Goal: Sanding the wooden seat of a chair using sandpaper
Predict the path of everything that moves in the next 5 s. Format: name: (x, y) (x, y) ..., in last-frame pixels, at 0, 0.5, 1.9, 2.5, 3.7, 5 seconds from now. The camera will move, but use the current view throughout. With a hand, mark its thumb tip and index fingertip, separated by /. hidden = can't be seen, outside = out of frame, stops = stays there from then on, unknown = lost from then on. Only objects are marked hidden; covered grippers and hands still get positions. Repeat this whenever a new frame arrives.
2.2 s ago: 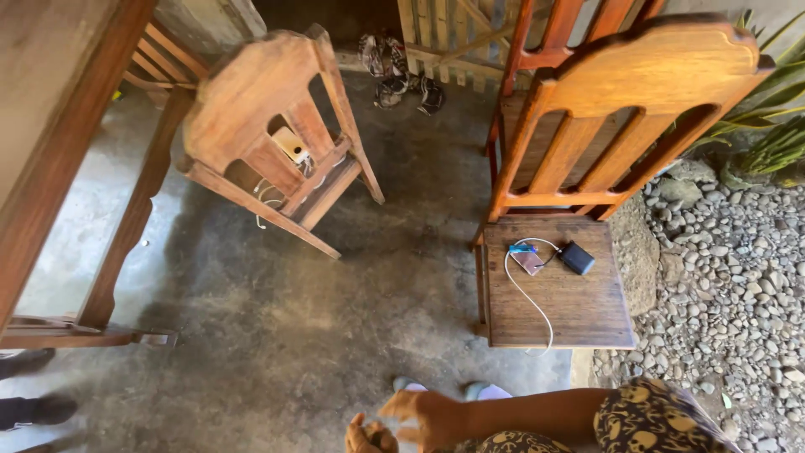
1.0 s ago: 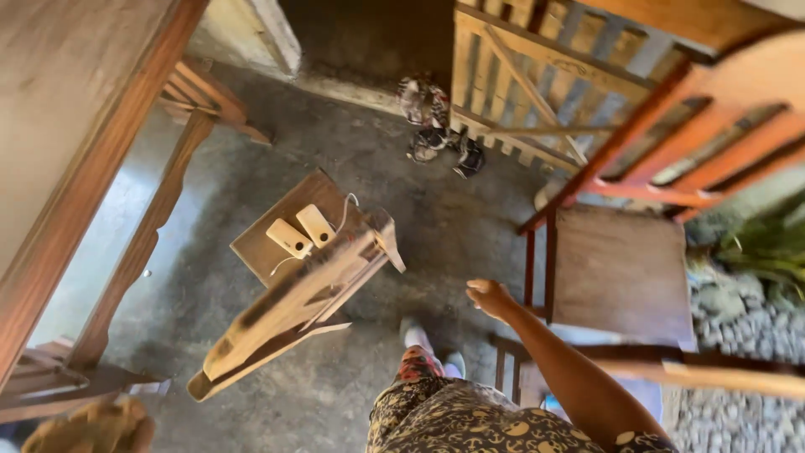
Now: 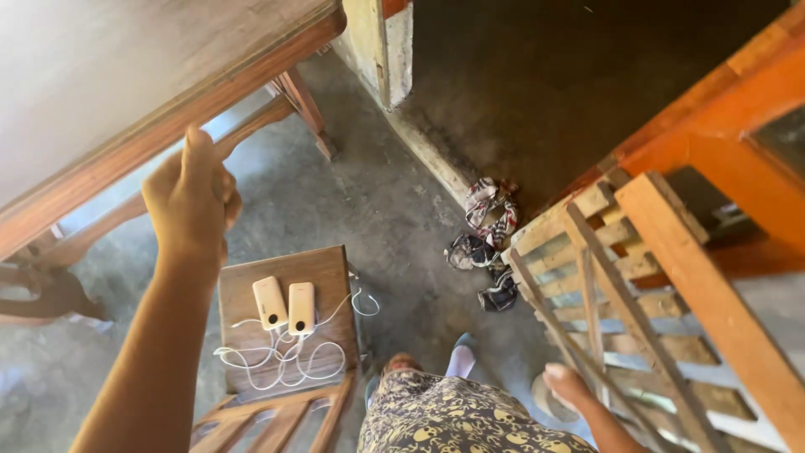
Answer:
left hand: (192, 130)/(208, 181) (303, 262)/(316, 284) (357, 196)/(356, 192) (355, 187)/(352, 180) (361, 195)/(353, 183) (369, 188)/(359, 179)
right hand: (544, 375)/(547, 365) (515, 277)/(513, 269) (397, 156)/(393, 152) (363, 156)/(354, 153) (322, 146)/(318, 140) (302, 124)/(302, 127)

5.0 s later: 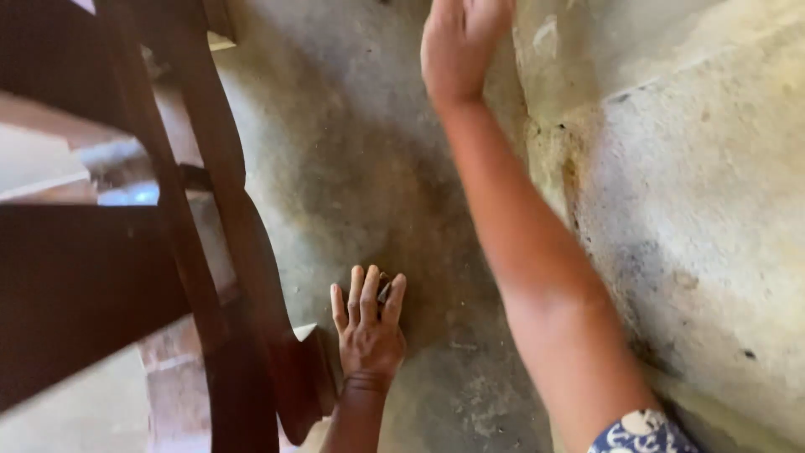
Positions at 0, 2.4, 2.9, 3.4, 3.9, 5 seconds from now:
worn folded brown sandpaper: (384, 289) outside outside outside hidden hidden
black sandpaper sheet: hidden (377, 324) outside outside outside outside
left hand: (390, 311)/(399, 277) outside outside unknown
right hand: outside (512, 427)/(463, 354) outside outside outside outside

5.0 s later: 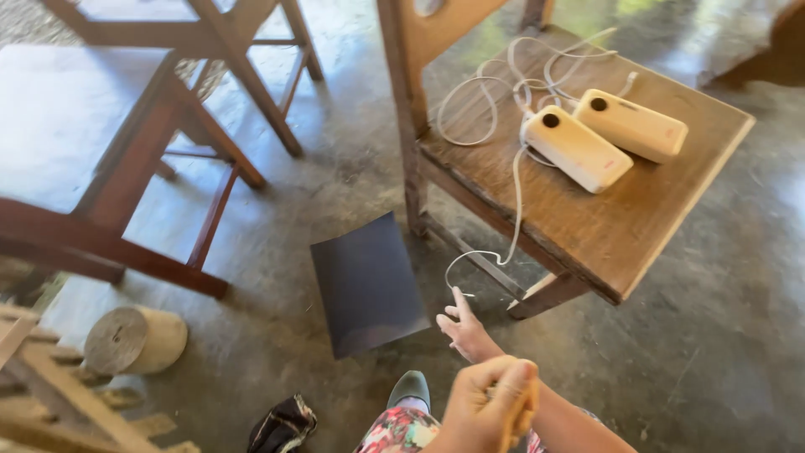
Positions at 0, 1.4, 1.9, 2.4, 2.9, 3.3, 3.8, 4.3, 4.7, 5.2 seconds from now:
worn folded brown sandpaper: hidden hidden hidden (383, 228) (325, 230) (313, 256) (219, 348) (179, 420) (211, 393) (187, 393)
black sandpaper sheet: (369, 284) (369, 284) (369, 284) (369, 284) (369, 284) (369, 284) (369, 284) (316, 291) (306, 188) (236, 154)
light brown wooden chair: (566, 157) (578, 82) (593, 92) (618, 114) (618, 114) (618, 114) (618, 114) hidden hidden hidden
left hand: (524, 369)/(523, 406) (475, 117)/(468, 98) (492, 106)/(490, 93) (384, 198)/(386, 202) (300, 204)/(318, 208) (295, 226)/(311, 232) (178, 337)/(199, 322) (134, 422)/(155, 396) (171, 386)/(186, 375) (148, 391)/(166, 380)
right hand: (441, 319)/(457, 292) (691, 173)/(687, 161) (712, 155)/(705, 148) (759, 238)/(779, 243) (473, 252)/(473, 245) (419, 239)/(421, 233) (352, 254)/(361, 238) (363, 244)/(361, 241) (350, 136)/(339, 131) (284, 125)/(264, 122)

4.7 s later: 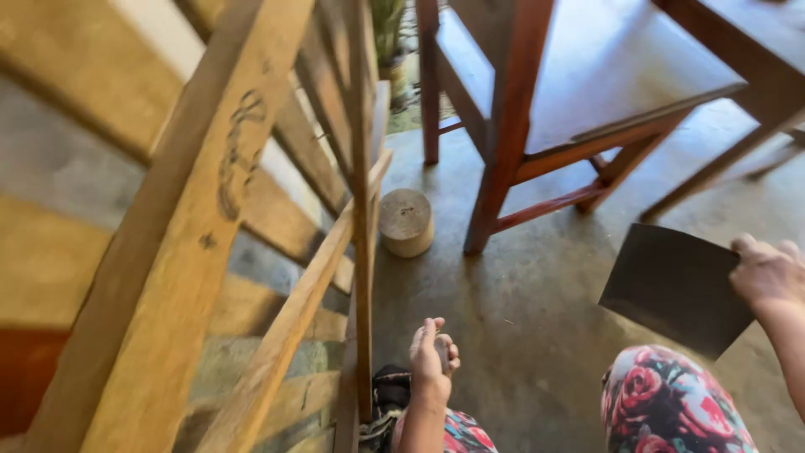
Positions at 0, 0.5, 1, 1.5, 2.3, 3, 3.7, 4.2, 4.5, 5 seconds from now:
worn folded brown sandpaper: (443, 355) (424, 330) (536, 225) (604, 161) (677, 129) hidden hidden hidden hidden hidden
black sandpaper sheet: (677, 289) (655, 209) (591, 101) stops
round wooden log stool: (406, 221) (406, 221) (406, 221) (406, 221) (406, 221) (406, 221) (400, 137) (394, 151) (433, 211) (508, 299)
left hand: (427, 321)/(437, 321) (407, 302)/(419, 304) (500, 194)/(527, 212) (564, 162)/(590, 147) (515, 203)/(519, 203) (519, 122)/(498, 136) (397, 208)/(395, 182) (374, 217)/(369, 197) (370, 221)/(362, 200) (361, 227)/(360, 190)
right hand: (750, 265)/(738, 246) (702, 204)/(685, 186) (656, 158)/(657, 138) (593, 153)/(585, 160) (692, 99)/(691, 116) (538, 136)/(506, 128) (395, 115)/(388, 114) (391, 140)/(366, 124) (433, 195)/(403, 199) (497, 274)/(485, 283)

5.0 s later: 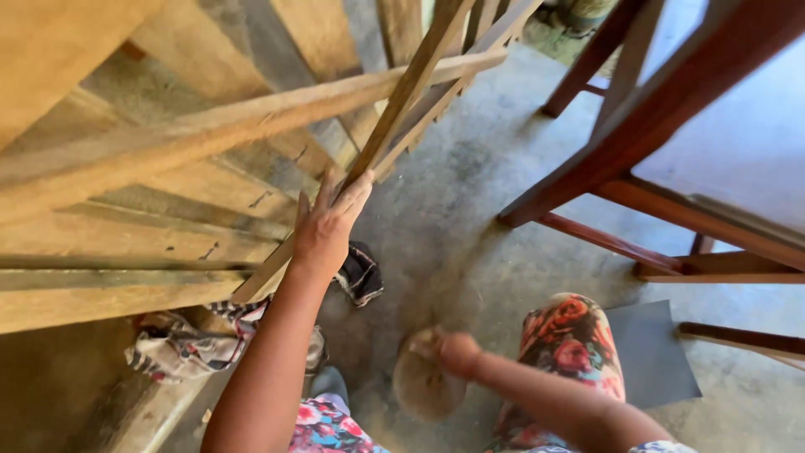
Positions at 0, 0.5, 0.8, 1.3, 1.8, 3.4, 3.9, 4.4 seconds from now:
black sandpaper sheet: (648, 355) (648, 355) (648, 355) (648, 355) (781, 418) (373, 256) (290, 372) (238, 350)
reddish varnished wooden chair: (717, 170) (717, 170) (717, 170) (717, 170) (717, 170) (717, 170) (717, 170) (785, 144)
left hand: (343, 217)/(372, 184) (362, 238)/(387, 195) (371, 240)/(366, 201) (375, 205)/(339, 196) (390, 212)/(359, 193) (356, 295)/(353, 313) (279, 390)/(287, 382) unknown

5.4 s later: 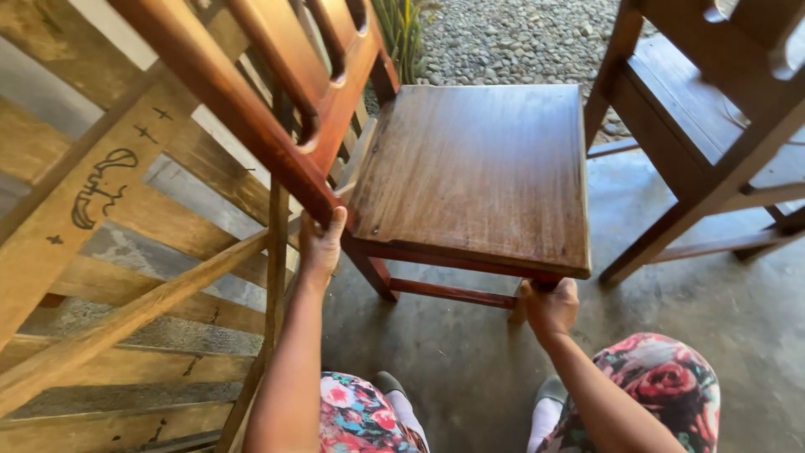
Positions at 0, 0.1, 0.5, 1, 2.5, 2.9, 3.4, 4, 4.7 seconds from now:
worn folded brown sandpaper: hidden hidden hidden (500, 305) (491, 319) (507, 316) (503, 325) (496, 323) (435, 270)
small brown sandpaper scrap: hidden hidden hidden hidden hidden hidden hidden (527, 325) (611, 280)
reddish varnished wooden chair: (465, 176) (466, 175) (509, 202) stops
left hand: (348, 205)/(328, 204) (350, 207)/(330, 203) (369, 232)/(336, 228) (512, 307)/(504, 292) (488, 321)/(481, 321) (497, 327)/(496, 319) (492, 331)/(496, 319) (491, 318)/(483, 317) (433, 275)/(431, 260)
right hand: (526, 283)/(551, 285) (528, 283)/(554, 286) (537, 287)/(540, 293) (512, 290)/(498, 285) (511, 306)/(504, 303) (516, 312)/(519, 318) (510, 321)/(511, 320) (533, 298)/(517, 306) (604, 242)/(595, 259)

